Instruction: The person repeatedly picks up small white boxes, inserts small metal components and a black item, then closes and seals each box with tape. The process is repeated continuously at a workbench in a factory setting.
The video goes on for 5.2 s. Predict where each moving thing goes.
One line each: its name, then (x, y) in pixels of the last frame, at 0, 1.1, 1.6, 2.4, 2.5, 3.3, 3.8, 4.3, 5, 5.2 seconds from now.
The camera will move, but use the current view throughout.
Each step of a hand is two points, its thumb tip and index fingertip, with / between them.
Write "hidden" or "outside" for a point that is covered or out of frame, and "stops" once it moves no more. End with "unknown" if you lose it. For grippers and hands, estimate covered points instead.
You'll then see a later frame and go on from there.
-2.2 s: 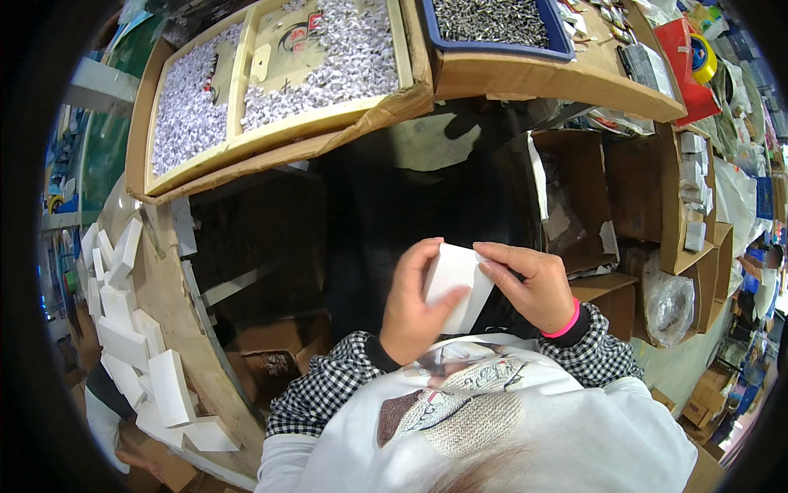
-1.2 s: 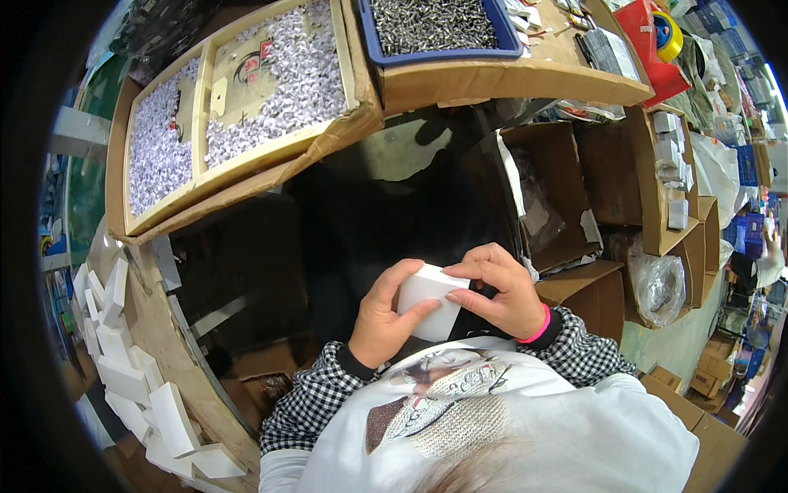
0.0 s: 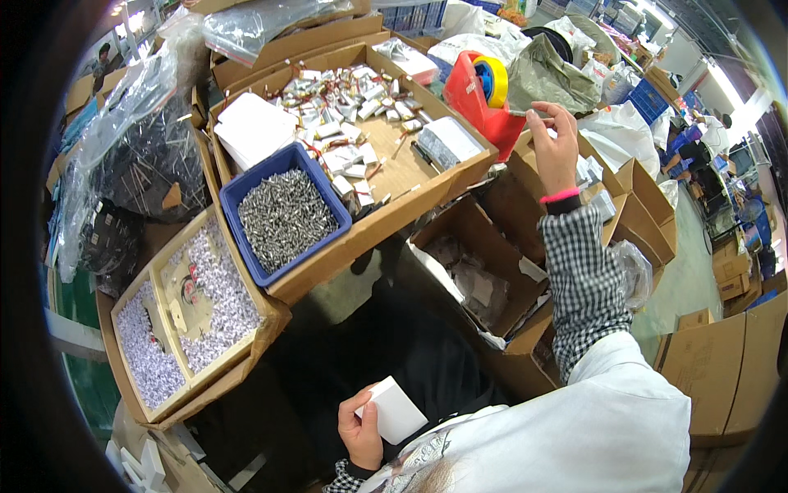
small white cardboard box: (395, 410) (391, 413) (372, 413) (371, 417) (371, 417) (345, 438) outside hidden hidden hidden
strip of clear tape: (520, 113) (514, 126) (506, 148) (367, 401) (366, 402) hidden hidden hidden hidden hidden
left hand: (373, 404)/(369, 396) (374, 409)/(362, 398) (354, 410)/(337, 398) (378, 418)/(351, 400) (379, 418)/(350, 399) (328, 416)/(315, 407) unknown
right hand: (528, 117)/(529, 109) (523, 128)/(514, 129) (512, 148)/(505, 146) (372, 396)/(369, 381) (372, 397)/(368, 381) (380, 405)/(358, 377) (369, 430)/(357, 426) (281, 130)/(287, 120) (299, 105)/(317, 102) (291, 110)/(308, 108)

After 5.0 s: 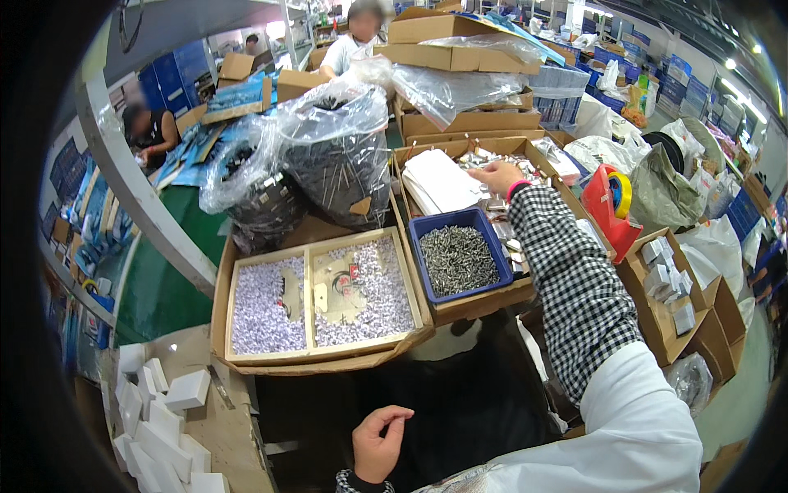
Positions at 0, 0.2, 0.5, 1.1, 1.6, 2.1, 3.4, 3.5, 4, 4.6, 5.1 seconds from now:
small white cardboard box: (441, 180) (440, 179) (435, 181) (443, 202) (449, 439) (457, 443) stops
left hand: (401, 418)/(406, 413) (405, 424)/(411, 416) (400, 425)/(406, 419) (399, 419)/(388, 383) (464, 469)/(451, 400) (475, 466)/(469, 404) (432, 429)/(428, 411) (433, 430)/(425, 410) (436, 434)/(435, 418) (443, 422)/(445, 412) (438, 421)/(440, 404)
right hand: (469, 175)/(480, 177) (463, 176)/(473, 179) (455, 188)/(471, 190) (497, 206)/(485, 207) (472, 435)/(464, 416) (478, 451)/(476, 434) (473, 432)/(466, 404) (473, 432)/(466, 403) (478, 434)/(469, 410) (478, 414)/(469, 408) (470, 417)/(463, 400)

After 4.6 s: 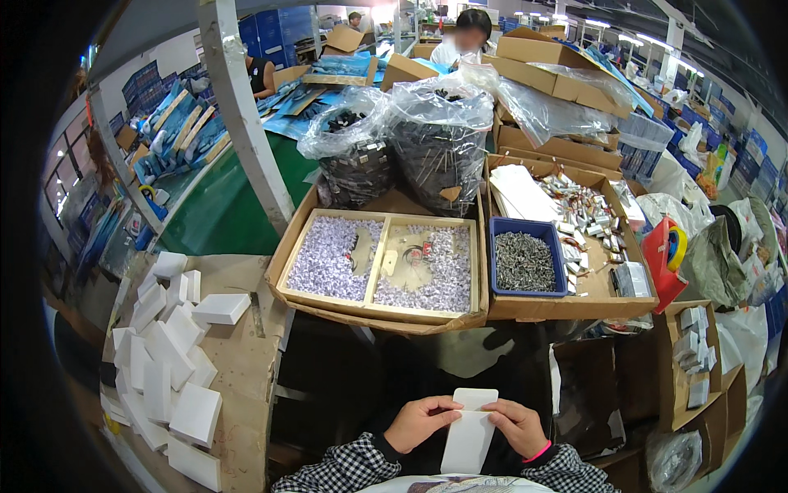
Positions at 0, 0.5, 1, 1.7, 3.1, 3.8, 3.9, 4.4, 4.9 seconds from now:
left hand: (457, 413)/(462, 405) (452, 411)/(460, 396) (471, 415)/(477, 414) (486, 446)/(503, 400) (473, 438)/(468, 404) (460, 442)/(461, 427) (461, 439)/(462, 424) (457, 433)/(456, 416) (439, 416)/(437, 405)
right hand: (491, 416)/(485, 408) (483, 417)/(482, 399) (502, 419)/(499, 415) (492, 428)/(482, 413) (502, 421)/(494, 413) (486, 438)/(485, 429) (487, 436)/(486, 423) (484, 431)/(482, 418) (693, 284)/(697, 282)

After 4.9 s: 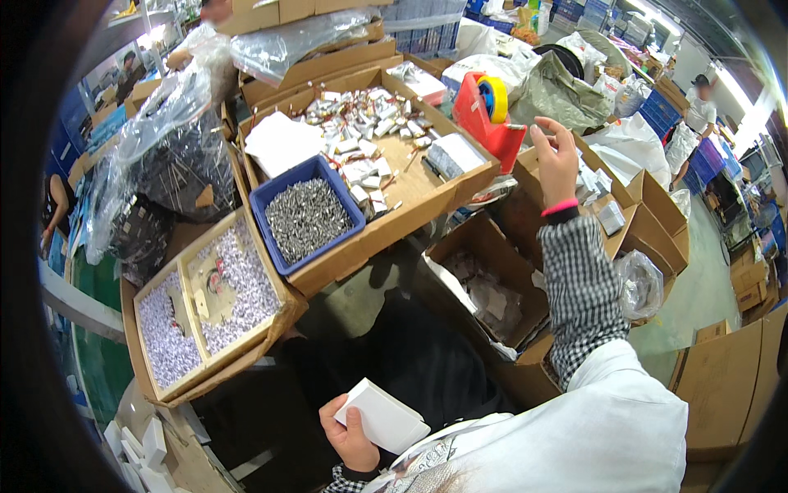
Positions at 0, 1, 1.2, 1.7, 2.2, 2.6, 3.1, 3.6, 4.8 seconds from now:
small white cardboard box: (384, 417) (384, 418) (389, 420) (372, 416) (372, 416) (370, 417) (379, 418) (388, 398) (378, 396)
strip of clear tape: hidden (515, 135) (514, 137) (512, 157) (368, 397) (363, 397) hidden hidden hidden
left hand: (352, 408)/(344, 398) (354, 410)/(343, 399) (363, 414)/(358, 404) (351, 409)/(329, 396) (375, 410)/(349, 396) (374, 412)/(345, 395) (362, 410)/(355, 399) (403, 436)/(356, 374) (384, 426)/(379, 374)
right hand: (536, 126)/(540, 121) (523, 136)/(516, 140) (517, 138)/(511, 141) (518, 158)/(509, 155) (373, 391)/(363, 364) (367, 395)/(363, 376) (373, 413)/(364, 375) (385, 390)/(373, 370) (457, 149)/(450, 140)

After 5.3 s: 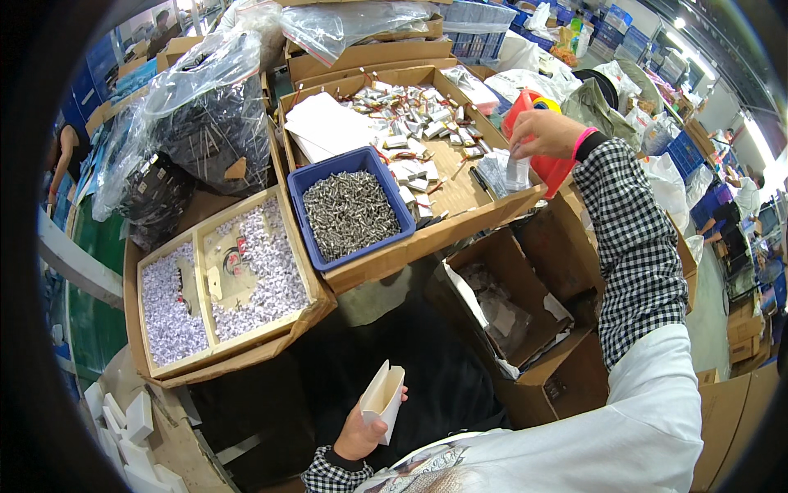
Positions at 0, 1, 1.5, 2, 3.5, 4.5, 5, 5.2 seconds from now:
small white cardboard box: (383, 402) (375, 400) (381, 393) (384, 411) (391, 367) (375, 380) (365, 401) (362, 403)
flat silvery packet: (517, 170) (446, 186) (390, 292) hidden hidden hidden hidden hidden
small silver battery with red wire: hidden (438, 161) (408, 250) (373, 415) (381, 371) (367, 383) hidden hidden
small black screwdriver: hidden hidden hidden hidden (488, 168) (470, 185) (473, 131) (411, 340)
left hand: (381, 422)/(391, 377) (370, 421)/(386, 375) (331, 399)/(398, 366) (371, 421)/(395, 378) (368, 377)/(402, 353) (347, 393)/(390, 356) (369, 454)/(363, 366) (368, 454)/(361, 368)
right hand: (516, 154)/(516, 146) (433, 177)/(437, 166) (412, 272)/(402, 249) (408, 402)/(378, 402) (495, 170)/(494, 166) (484, 189)/(466, 191) (479, 142)/(468, 118) (422, 349)/(400, 336)

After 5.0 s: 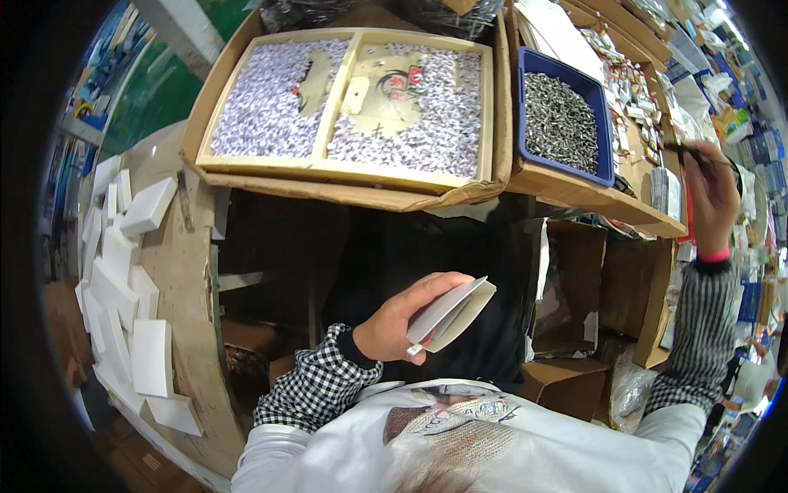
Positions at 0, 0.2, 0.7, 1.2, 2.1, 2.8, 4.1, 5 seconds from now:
small white cardboard box: (451, 314) (448, 315) (427, 339) (436, 331) (443, 321) (430, 307) (402, 290) (326, 313)
small black screwdriver: (689, 150) (587, 290) (425, 360) (432, 344) hidden (429, 309) (403, 291) hidden
left hand: (427, 376)/(463, 274) (428, 377)/(458, 274) (415, 394)/(454, 290) (417, 379)/(461, 296) (438, 367)/(454, 286) (399, 323)/(443, 283) (363, 308)/(419, 266) (289, 343)/(363, 272)
right hand: (687, 162)/(694, 139) (580, 304)/(591, 282) (447, 360)/(435, 331) (464, 344)/(449, 328) (456, 338)/(450, 325) (430, 120)/(427, 117) (351, 86)/(356, 78) (314, 304)/(283, 299)

